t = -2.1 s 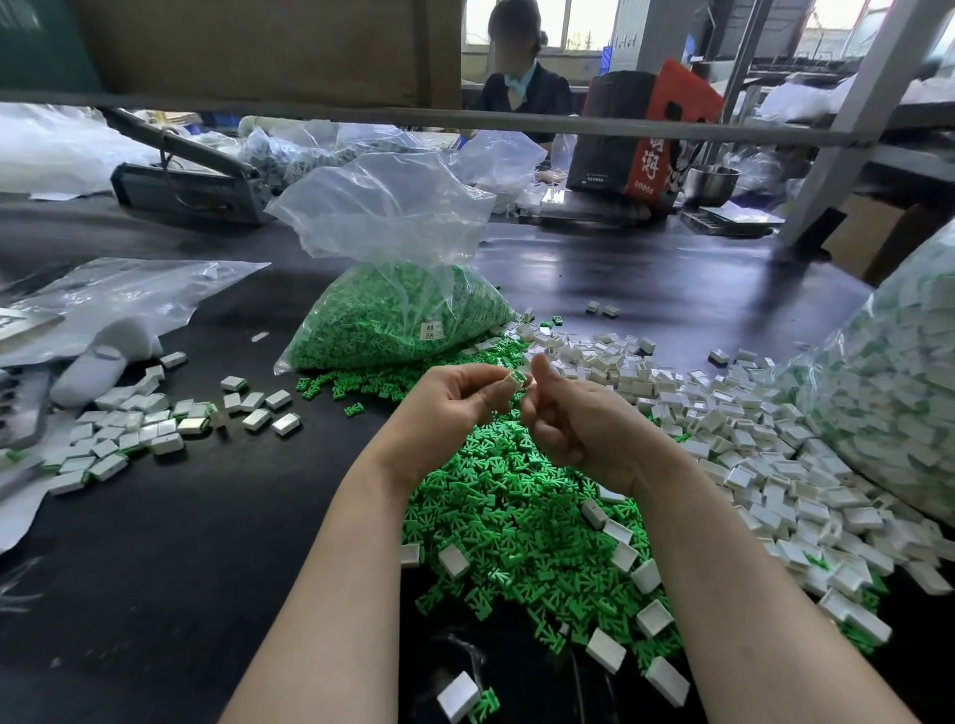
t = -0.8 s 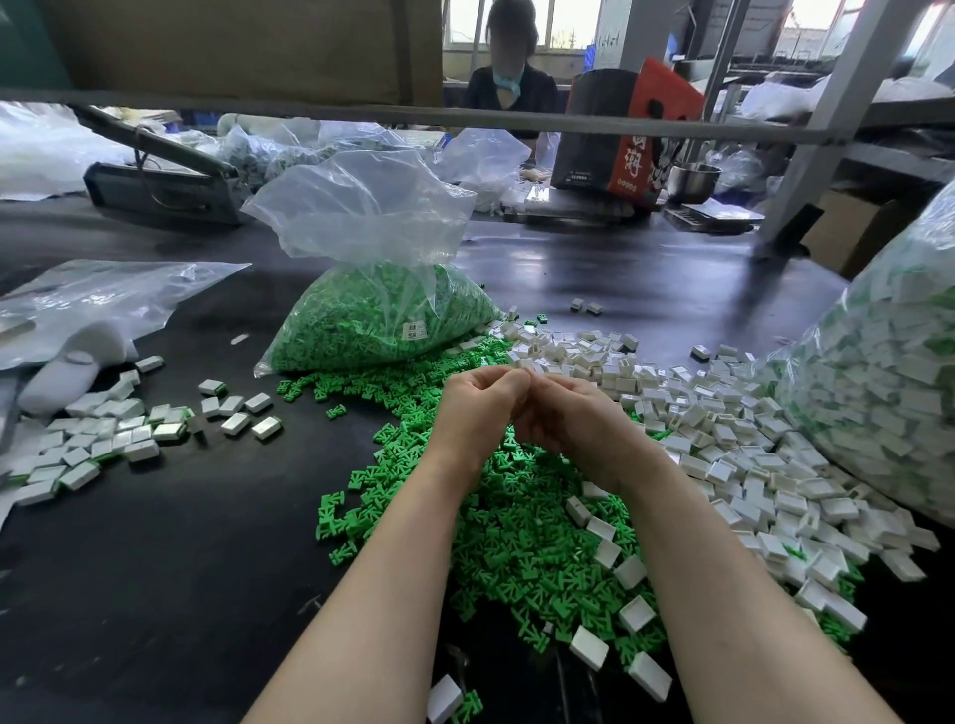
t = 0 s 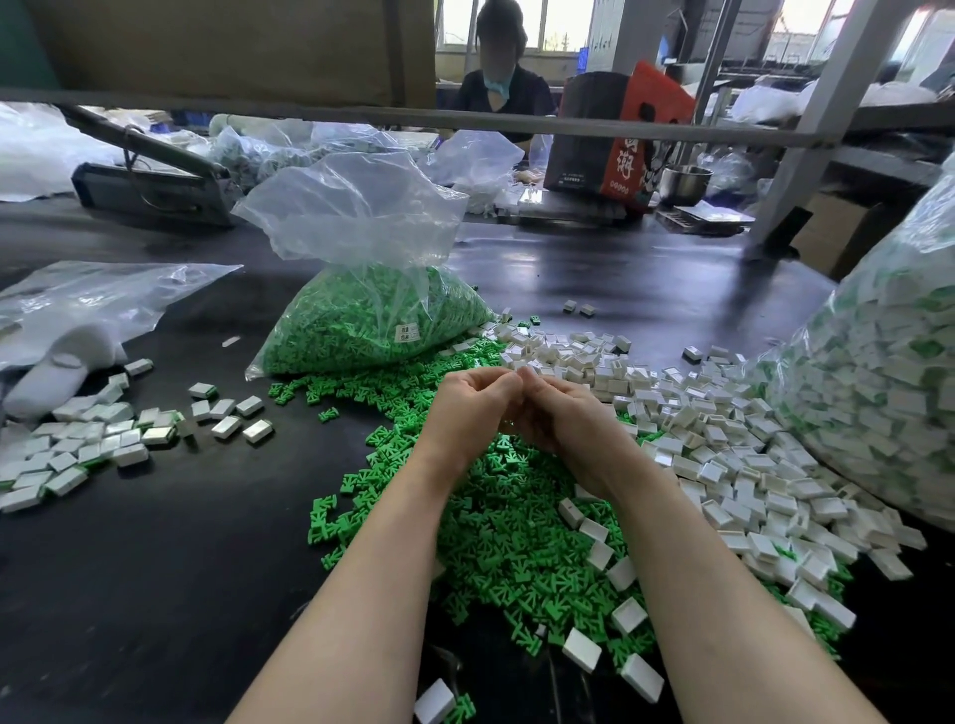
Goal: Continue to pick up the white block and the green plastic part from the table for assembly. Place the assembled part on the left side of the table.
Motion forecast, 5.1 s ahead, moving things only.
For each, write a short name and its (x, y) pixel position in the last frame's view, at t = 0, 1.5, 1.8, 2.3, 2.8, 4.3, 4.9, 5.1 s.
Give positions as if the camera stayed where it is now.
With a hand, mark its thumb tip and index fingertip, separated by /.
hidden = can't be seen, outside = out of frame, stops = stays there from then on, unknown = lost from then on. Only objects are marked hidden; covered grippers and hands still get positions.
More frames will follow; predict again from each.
white plastic block: hidden (550, 406) (560, 411) (527, 382) (503, 373) (518, 360) (521, 371) (521, 379)
green plastic clip: hidden hidden hidden hidden hidden (527, 359) (528, 373) (527, 382)
left hand: (518, 384)/(538, 395) (481, 368)/(482, 368) (533, 387)/(532, 387) (524, 382)/(524, 372) (515, 383)/(508, 370) (521, 365)/(520, 357) (520, 383)/(517, 374) (518, 388)/(518, 376)
right hand: (515, 366)/(493, 403) (556, 404)/(579, 399) (574, 415)/(579, 416) (528, 397)/(531, 389) (527, 412)/(530, 413) (532, 367)/(532, 356) (527, 381)/(532, 389) (526, 384)/(531, 392)

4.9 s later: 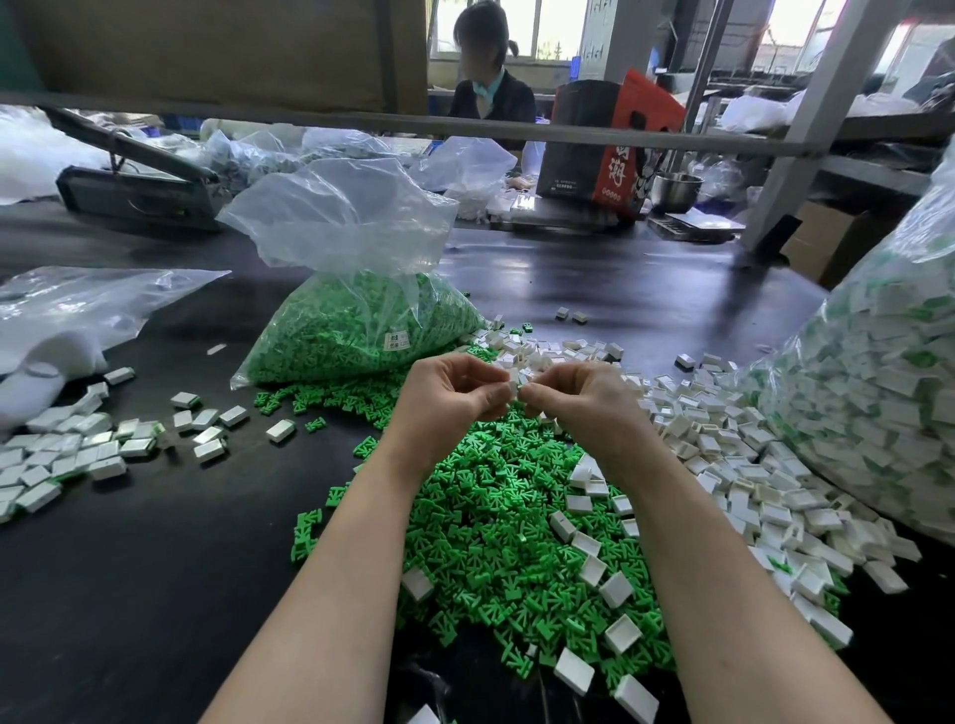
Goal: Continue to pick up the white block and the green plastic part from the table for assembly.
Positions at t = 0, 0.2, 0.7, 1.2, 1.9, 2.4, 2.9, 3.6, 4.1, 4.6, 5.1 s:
white plastic block: (512, 381) (512, 388) (512, 396) (514, 391) (503, 365) (488, 368) (503, 363) (514, 380) (517, 390) (514, 379) (522, 376)
green plastic clip: (519, 382) (518, 391) (518, 400) (520, 394) (517, 368) (517, 362) (514, 369) (518, 384) (520, 393) (518, 383) (528, 375)
left hand: (511, 393)/(508, 383) (509, 398)/(509, 386) (507, 404)/(509, 397) (508, 399)/(510, 389) (497, 381)/(498, 364) (489, 388)/(492, 357) (500, 379)/(504, 360) (511, 391)/(512, 378) (511, 393)/(514, 382) (508, 388)/(515, 372) (525, 381)/(522, 371)
right hand: (518, 390)/(524, 399) (517, 393)/(522, 402) (517, 403)/(520, 409) (521, 399)/(521, 405) (518, 378)/(516, 372) (521, 366)/(522, 373) (513, 377)/(518, 385) (516, 389)/(521, 398) (516, 398)/(521, 403) (521, 387)/(523, 395) (528, 368)/(502, 395)

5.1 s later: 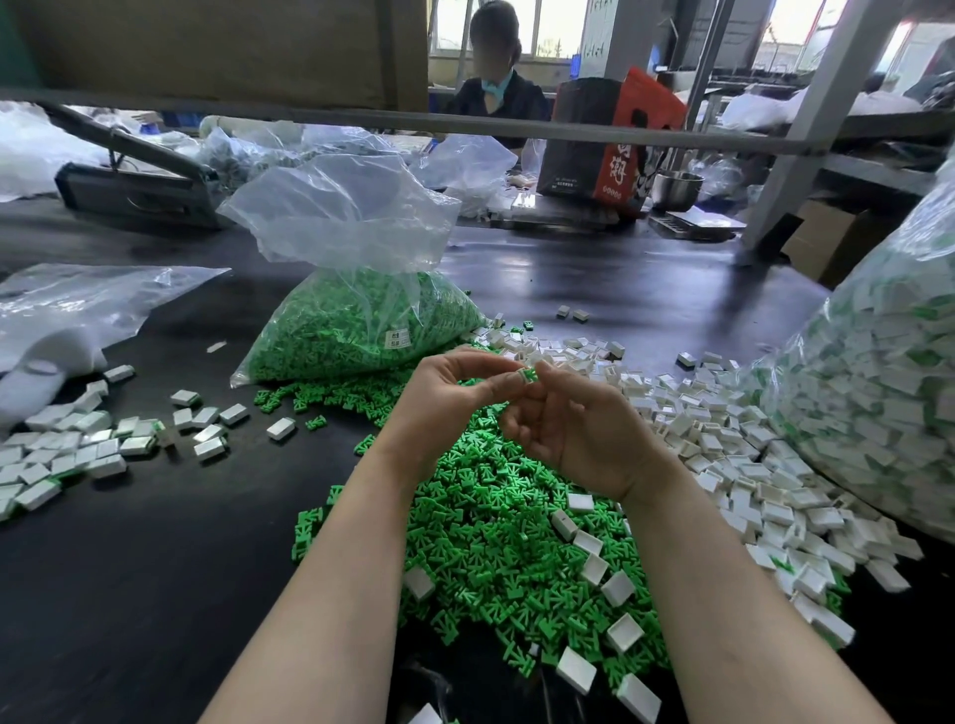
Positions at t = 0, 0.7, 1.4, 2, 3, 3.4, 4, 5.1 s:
white plastic block: (524, 375) hidden hidden hidden (509, 368) (503, 375) (508, 366) (508, 383)
left hand: (527, 379)/(524, 370) (522, 378)/(532, 374) (528, 378)/(542, 390) (523, 382)/(541, 381) (504, 376)/(518, 389) (493, 374)/(508, 388) (501, 372)/(513, 382) (504, 381)/(509, 403)
right hand: (529, 367)/(504, 393) (531, 366)/(503, 378) (532, 367)/(509, 379) (533, 370)/(517, 383) (511, 364)/(510, 397) (532, 357)/(533, 361) (522, 361)/(524, 366) (514, 378)/(516, 402)

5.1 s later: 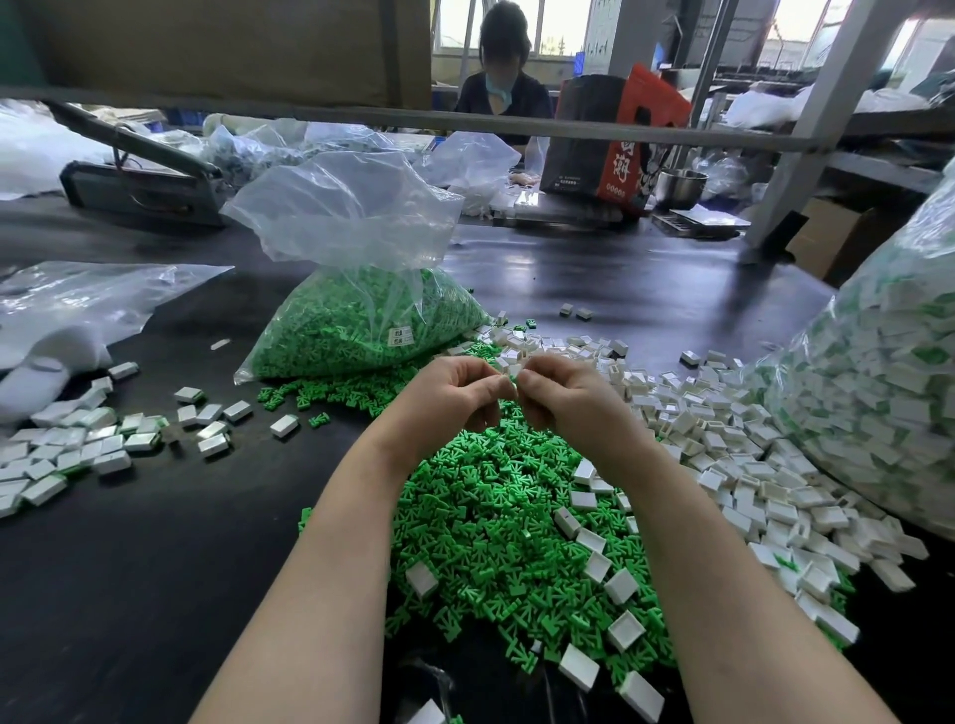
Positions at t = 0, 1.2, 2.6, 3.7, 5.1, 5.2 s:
left hand: (507, 379)/(511, 401) (509, 384)/(491, 418) (514, 389)/(513, 418) (512, 390)/(512, 418) (506, 378)/(495, 407) (508, 382)/(495, 411)
right hand: (516, 375)/(519, 400) (512, 398)/(533, 420) (513, 397)/(505, 410) (512, 394)/(528, 423) (514, 386)/(524, 412) (514, 386)/(522, 414)

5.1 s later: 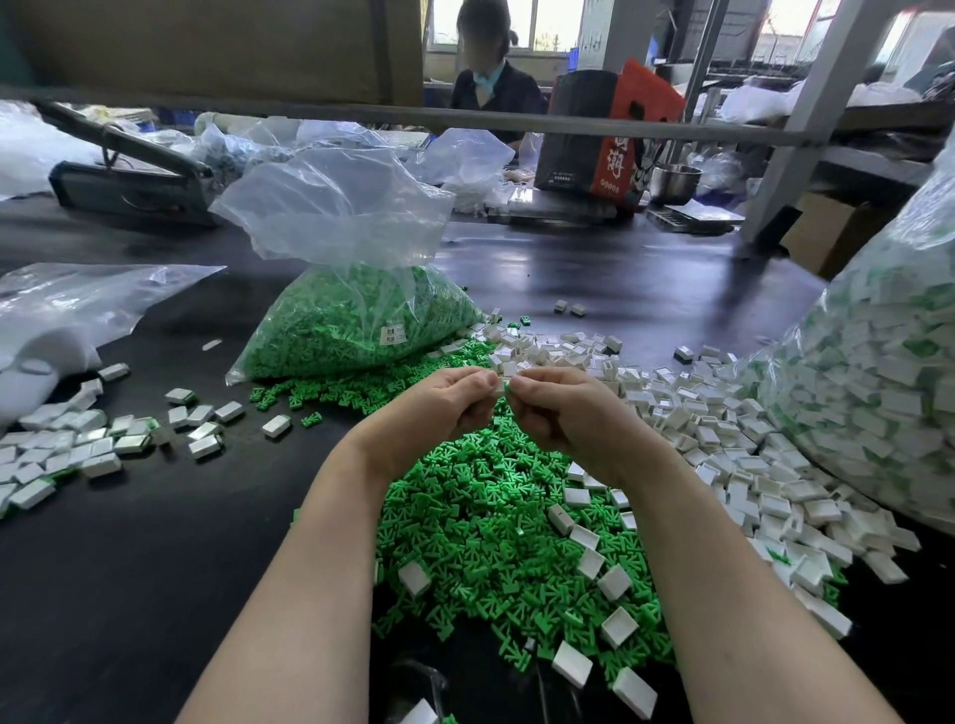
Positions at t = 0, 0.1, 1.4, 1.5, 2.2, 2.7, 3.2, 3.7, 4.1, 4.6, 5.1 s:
white plastic block: (501, 382) (503, 385) (503, 389) (503, 395) (505, 407) (506, 406) (506, 405) (509, 396) (523, 381) (493, 438) (463, 497)
green plastic clip: (506, 390) (506, 393) hidden hidden hidden hidden hidden (509, 402) (526, 383) (524, 385) (513, 525)
left hand: (498, 375)/(487, 405) (500, 380)/(487, 408) (499, 386)/(486, 416) (499, 390)/(483, 420) (502, 407)/(490, 429) (503, 408)/(497, 433) (504, 405)/(507, 432) (503, 400)/(509, 410) (517, 387)/(521, 384) (516, 390)/(518, 388) (456, 386)/(469, 380)
right hand: (506, 383)/(517, 409) (506, 383)/(514, 411) (504, 397)/(510, 413) (503, 401)/(502, 413) (502, 413)/(503, 428) (499, 414)/(504, 432) (501, 413)/(505, 430) (510, 395)/(522, 431) (530, 373)/(501, 416) (524, 375)/(500, 406) (475, 521)/(460, 510)

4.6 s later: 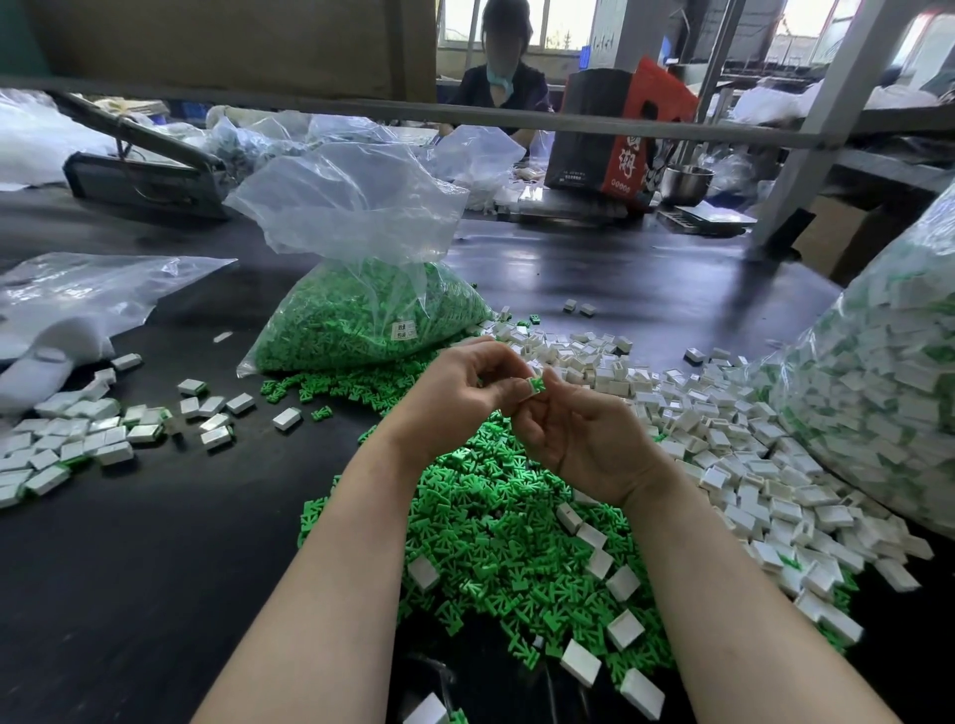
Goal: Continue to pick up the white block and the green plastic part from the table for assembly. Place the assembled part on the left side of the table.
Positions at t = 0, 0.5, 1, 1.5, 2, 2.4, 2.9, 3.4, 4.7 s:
white plastic block: (504, 435) (472, 494) (436, 675) stops
green plastic clip: (536, 384) (522, 523) (504, 711) stops
white plastic block: hidden hidden hidden hidden (525, 370) (502, 465) (499, 470) (508, 365) hidden
left hand: (528, 388)/(530, 386) (469, 382)/(481, 377) (471, 380)/(481, 376) (488, 393)/(497, 390) (521, 392)/(522, 371) (506, 382)/(511, 377) (482, 386)/(491, 383) (505, 374)/(509, 364) (480, 355)/(478, 350)
right hand: (536, 373)/(513, 403) (486, 518)/(470, 507) (443, 526)/(432, 524) (581, 418)/(569, 387) (516, 378)/(535, 356) (509, 381)/(508, 364) (494, 477)/(488, 461) (505, 388)/(514, 378) (489, 439)/(480, 431)

